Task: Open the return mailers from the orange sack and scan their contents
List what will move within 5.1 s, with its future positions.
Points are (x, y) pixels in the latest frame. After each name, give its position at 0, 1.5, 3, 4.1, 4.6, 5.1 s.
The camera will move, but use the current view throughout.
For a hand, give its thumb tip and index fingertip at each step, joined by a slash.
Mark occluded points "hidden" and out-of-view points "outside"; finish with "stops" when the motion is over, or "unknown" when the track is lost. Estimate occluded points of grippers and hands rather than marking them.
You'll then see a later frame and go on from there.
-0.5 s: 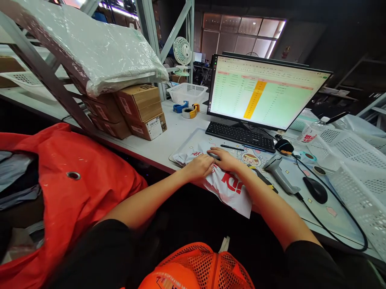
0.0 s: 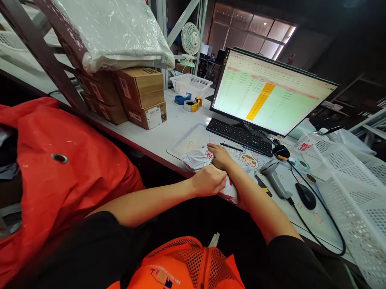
white mailer with red lettering: (208, 167) (171, 271) (232, 187) hidden hidden hidden
cream beauty box: hidden (189, 255) (214, 160) (209, 152) (223, 172) (225, 178)
gray barcode scanner: (274, 178) (274, 178) (274, 178) (274, 178) (274, 178) (276, 162)
left hand: (224, 182)/(220, 182) (189, 225)/(184, 189) (209, 167)/(202, 164) (194, 155)/(192, 152) (197, 172)/(209, 169) (200, 176)/(211, 176)
right hand: (210, 157)/(203, 147) (209, 229)/(203, 217) outside/(338, 275) unknown

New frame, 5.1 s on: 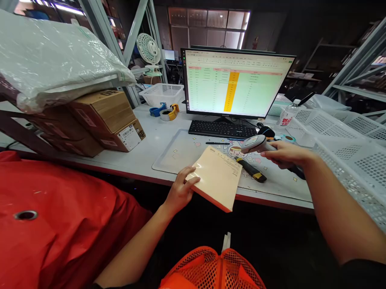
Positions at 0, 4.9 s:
large orange sack: (60, 217) outside
right hand: (257, 154)/(263, 156) (136, 169)/(136, 174)

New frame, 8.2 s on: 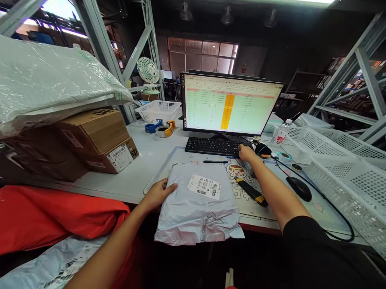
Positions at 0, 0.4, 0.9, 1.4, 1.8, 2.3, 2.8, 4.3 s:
flat pale gray mailer: (198, 202) (193, 201) (182, 168) (194, 196) (204, 204) (209, 200) stops
black and yellow utility knife: (251, 191) (251, 191) (251, 191) (251, 190) (200, 179) (266, 193) (268, 202) (268, 202)
left hand: (180, 184)/(177, 186) (176, 183)/(171, 182) (174, 204)/(174, 195) (208, 234)/(216, 227) (217, 231)/(225, 227) (215, 201)/(214, 197) (211, 190)/(210, 190) (215, 194)/(217, 194)
right hand: (237, 153)/(239, 150) (236, 156)/(233, 151) (235, 163)/(237, 157) (253, 194)/(249, 183) (201, 176)/(196, 177) (272, 202)/(265, 192) (224, 182)/(218, 175) (218, 182)/(209, 178)

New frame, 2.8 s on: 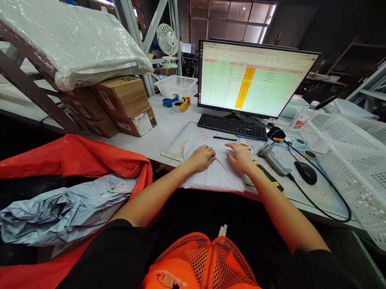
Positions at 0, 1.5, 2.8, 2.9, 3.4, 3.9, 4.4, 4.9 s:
flat pale gray mailer: (213, 166) (212, 167) (211, 167) (211, 166) (213, 182) (204, 164) (202, 159) (209, 160)
stack of flat tan packets: hidden hidden hidden hidden (209, 156) (219, 160) (210, 163) (205, 162)
left hand: (216, 158)/(214, 158) (218, 162)/(220, 162) (222, 165)/(219, 169) (223, 164)/(218, 169) (239, 176)/(232, 166) (230, 192)/(220, 185) (192, 193)/(188, 194) (185, 197)/(187, 188)
right hand: (228, 153)/(224, 146) (223, 154)/(216, 150) (221, 159)/(215, 150) (220, 163)/(215, 150) (221, 161)/(213, 155) (226, 143)/(221, 139) (229, 144)/(227, 144) (228, 144)/(228, 145)

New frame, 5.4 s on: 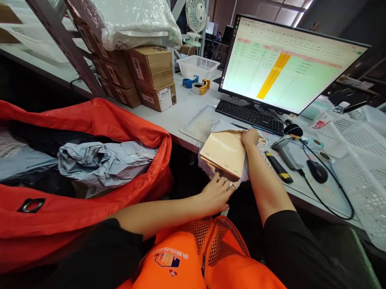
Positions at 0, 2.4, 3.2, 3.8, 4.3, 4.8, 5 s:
gray barcode scanner: (286, 153) (286, 153) (286, 153) (290, 137) (286, 139) (303, 145) (303, 145)
stack of flat tan packets: (224, 154) (225, 119) (228, 128) (233, 133) (229, 129) (239, 132) (213, 129)
left hand: (229, 202)/(233, 184) (211, 132)/(212, 126) (219, 131)/(214, 130) (225, 127)/(218, 126) (221, 124)/(215, 123) (215, 120)/(216, 126) (197, 117)/(198, 122)

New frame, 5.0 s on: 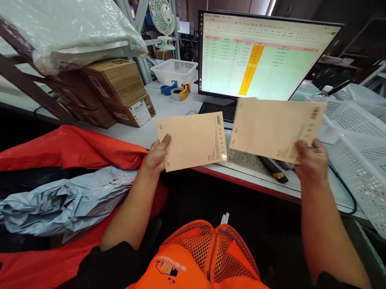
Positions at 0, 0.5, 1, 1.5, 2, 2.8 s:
gray barcode scanner: (287, 155) (287, 155) (275, 143) (280, 137) stops
stack of flat tan packets: (193, 141) (221, 141) (215, 142) (217, 142) (207, 142) (207, 145)
left hand: (172, 132)/(176, 135) (191, 131)/(193, 130) (197, 132)/(194, 133) (202, 130)/(196, 129) (191, 130)/(188, 133) (191, 132)/(188, 139)
right hand: (296, 140)/(298, 137) (258, 147)/(253, 143) (274, 146)/(281, 142) (274, 150)/(276, 148) (272, 146)/(277, 143) (246, 126)/(251, 122)

